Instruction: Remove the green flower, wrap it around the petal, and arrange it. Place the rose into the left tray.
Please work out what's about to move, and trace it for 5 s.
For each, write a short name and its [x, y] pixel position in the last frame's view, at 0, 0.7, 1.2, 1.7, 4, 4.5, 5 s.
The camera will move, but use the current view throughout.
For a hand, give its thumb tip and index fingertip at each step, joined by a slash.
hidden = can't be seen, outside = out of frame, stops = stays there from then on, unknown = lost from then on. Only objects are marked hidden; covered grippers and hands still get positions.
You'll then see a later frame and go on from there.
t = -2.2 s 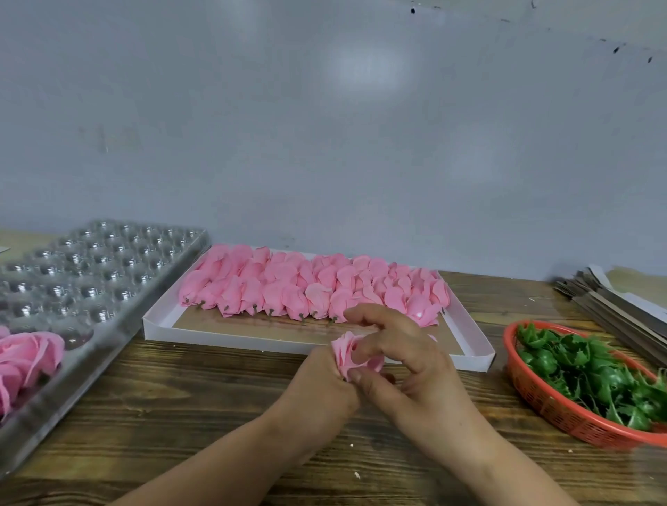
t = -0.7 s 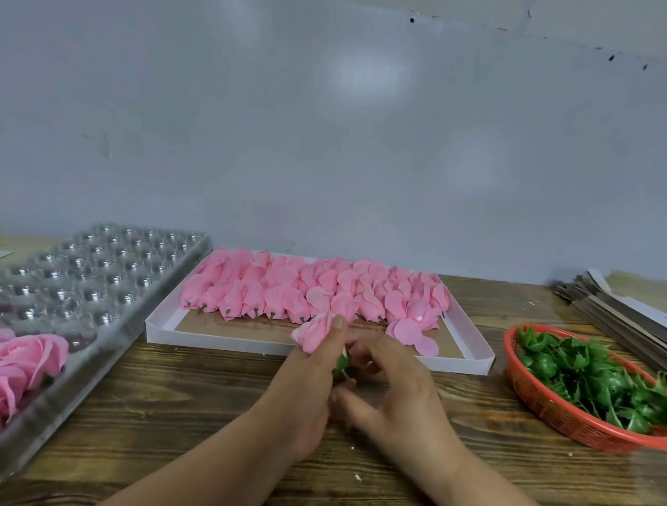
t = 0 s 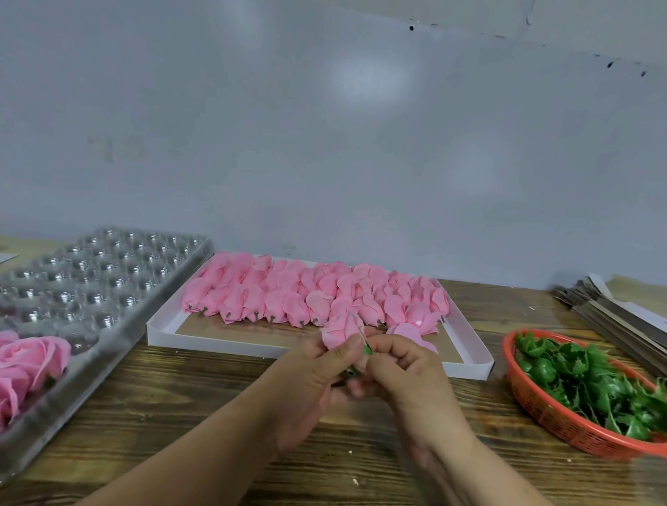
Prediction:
pink rose with green sepal: [345, 336] [217, 305] outside [3, 289] hidden hidden hidden
left hand: [368, 336]/[383, 349] [250, 324]/[249, 323] [8, 316]/outside [3, 319]/outside [158, 303]/[157, 282] [364, 337]/[358, 377] [386, 364]/[376, 400]
right hand: [345, 363]/[346, 354] [325, 394]/[328, 363] [325, 401]/[325, 380] [328, 400]/[326, 379] [326, 403]/[325, 390] [365, 427]/[347, 425] [429, 336]/[427, 340]

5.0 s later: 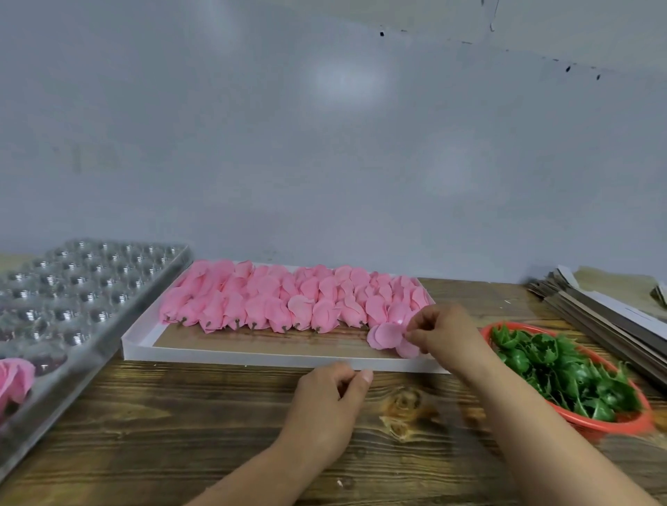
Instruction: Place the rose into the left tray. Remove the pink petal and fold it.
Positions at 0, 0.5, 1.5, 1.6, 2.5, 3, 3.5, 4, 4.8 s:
pink petal rose bud: [392, 337] [402, 333] [419, 328] [417, 329] [406, 323] [369, 361] [361, 354] [364, 368] [371, 361]
left hand: [368, 365]/[359, 401] [365, 361]/[354, 396] [370, 365]/[358, 402] [371, 364]/[358, 404] [362, 357]/[362, 382] [365, 356]/[368, 347] [358, 355]/[364, 346] [355, 345]/[365, 348] [342, 351]/[358, 351]
right hand: [409, 334]/[407, 338] [393, 327]/[393, 321] [412, 329]/[410, 299] [398, 315]/[402, 312] [400, 308]/[403, 308] [364, 365]/[362, 331] [369, 357]/[375, 346] [372, 367]/[363, 355] [383, 359]/[372, 340]

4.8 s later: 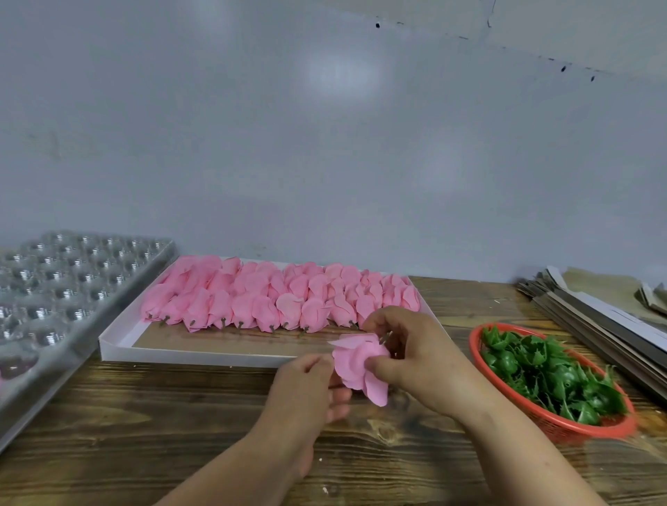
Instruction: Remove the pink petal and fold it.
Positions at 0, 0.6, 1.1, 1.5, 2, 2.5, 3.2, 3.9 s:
pink petal rose bud: [360, 364] [353, 369] [357, 386] [365, 389] [345, 374] [349, 378] [345, 387] [349, 322]
left hand: [331, 353]/[347, 353] [351, 374]/[360, 368] [360, 386]/[371, 383] [389, 337]/[340, 276] [362, 389]/[365, 370] [362, 410]/[366, 400] [349, 426]/[355, 418] [406, 363]/[414, 365]
right hand: [372, 362]/[361, 343] [374, 347]/[365, 339] [368, 379]/[353, 360] [368, 379]/[356, 363] [348, 378]/[348, 358] [366, 379]/[354, 361] [355, 398]/[327, 359] [356, 331]/[358, 312]

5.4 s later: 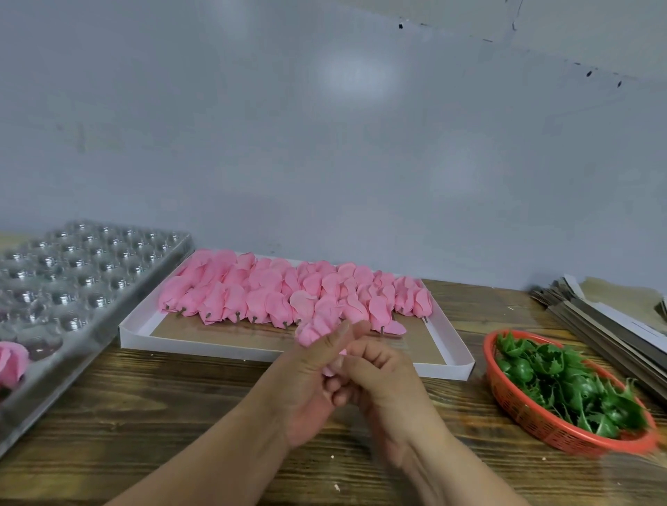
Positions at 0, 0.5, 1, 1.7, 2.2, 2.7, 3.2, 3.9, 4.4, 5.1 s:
pink petal rose bud: [319, 332] [323, 328] [324, 333] [323, 333] [330, 331] [323, 330] [327, 330] [327, 329] [333, 331] [318, 325]
left hand: [355, 326]/[378, 332] [369, 328]/[382, 335] [358, 327]/[376, 334] [358, 324]/[373, 327] [369, 366]/[387, 341] [367, 348]/[388, 343] [373, 337]/[381, 334] [363, 327]/[382, 331] [378, 361]/[397, 342] [356, 317]/[377, 323]
right hand: [311, 383]/[323, 373] [326, 367]/[326, 378] [330, 365]/[334, 369] [324, 367]/[331, 369] [333, 361]/[329, 367] [325, 369]/[321, 383] [334, 373]/[336, 385] [326, 364]/[328, 369] [342, 371]/[338, 377] [324, 370]/[331, 342]

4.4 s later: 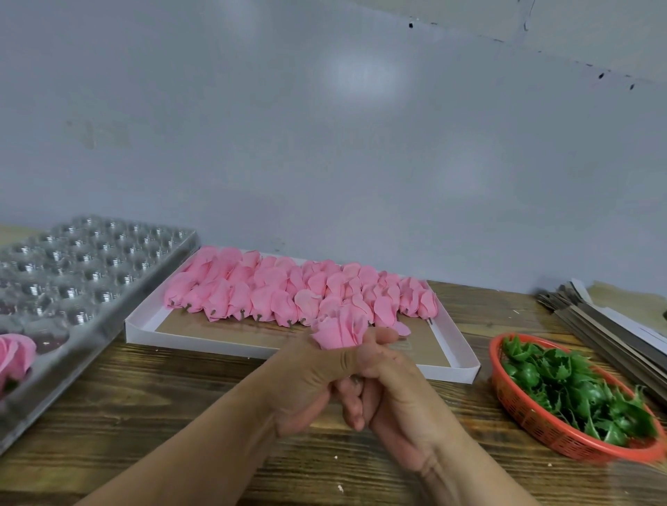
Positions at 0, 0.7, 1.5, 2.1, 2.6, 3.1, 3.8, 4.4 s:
pink petal rose bud: [340, 331] [324, 324] [324, 330] [331, 329] [348, 347] [354, 365] [343, 353] [323, 349]
left hand: [387, 362]/[404, 343] [363, 317]/[383, 323] [386, 349]/[381, 339] [385, 344]/[379, 338] [374, 364]/[386, 359] [384, 383]/[390, 369] [370, 353]/[354, 389] [357, 338]/[353, 371]
right hand: [348, 371]/[344, 377] [329, 369]/[337, 342] [335, 366]/[324, 354] [336, 374]/[327, 360] [369, 357]/[354, 347] [350, 350]/[351, 361] [521, 363]/[525, 373] [530, 379]/[531, 393]

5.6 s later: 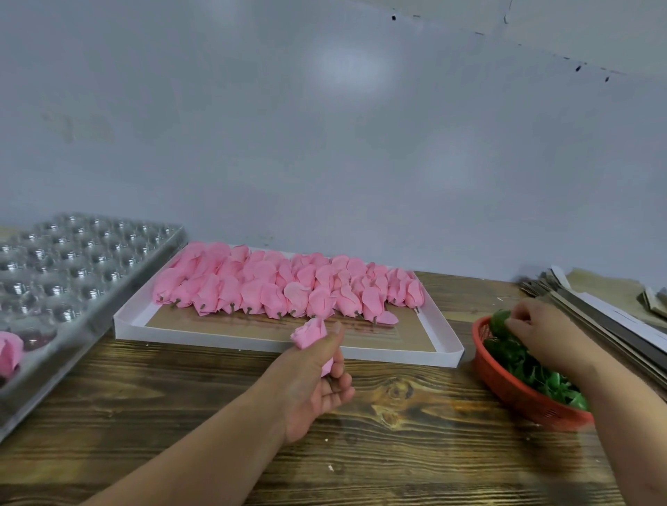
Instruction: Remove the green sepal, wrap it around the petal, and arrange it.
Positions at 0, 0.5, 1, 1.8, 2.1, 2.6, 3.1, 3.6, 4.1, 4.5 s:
pink petal rose bud: [312, 339] [316, 337] [322, 336] [303, 332] [297, 330] [307, 329] [311, 328] [324, 335] [312, 329] [312, 337]
green plastic sepal: [500, 323] [471, 307] [368, 351] [368, 479] [352, 420] [351, 375] [335, 364] [343, 368] [339, 355] [336, 359]
left hand: [347, 326]/[343, 357] [351, 328]/[347, 358] [362, 340]/[371, 341] [338, 327]/[336, 339] [316, 301]/[325, 335] [318, 299]/[339, 338] [334, 309]/[349, 341] [345, 320]/[359, 343] [325, 307]/[356, 337] [317, 304]/[358, 342]
right hand: [507, 318]/[507, 329] [478, 305]/[483, 318] [375, 347]/[373, 350] [358, 480]/[352, 435] [357, 409]/[354, 401] [348, 387]/[326, 367] [333, 373]/[315, 342] [331, 373]/[312, 353] [336, 375]/[331, 350] [337, 373]/[341, 359]

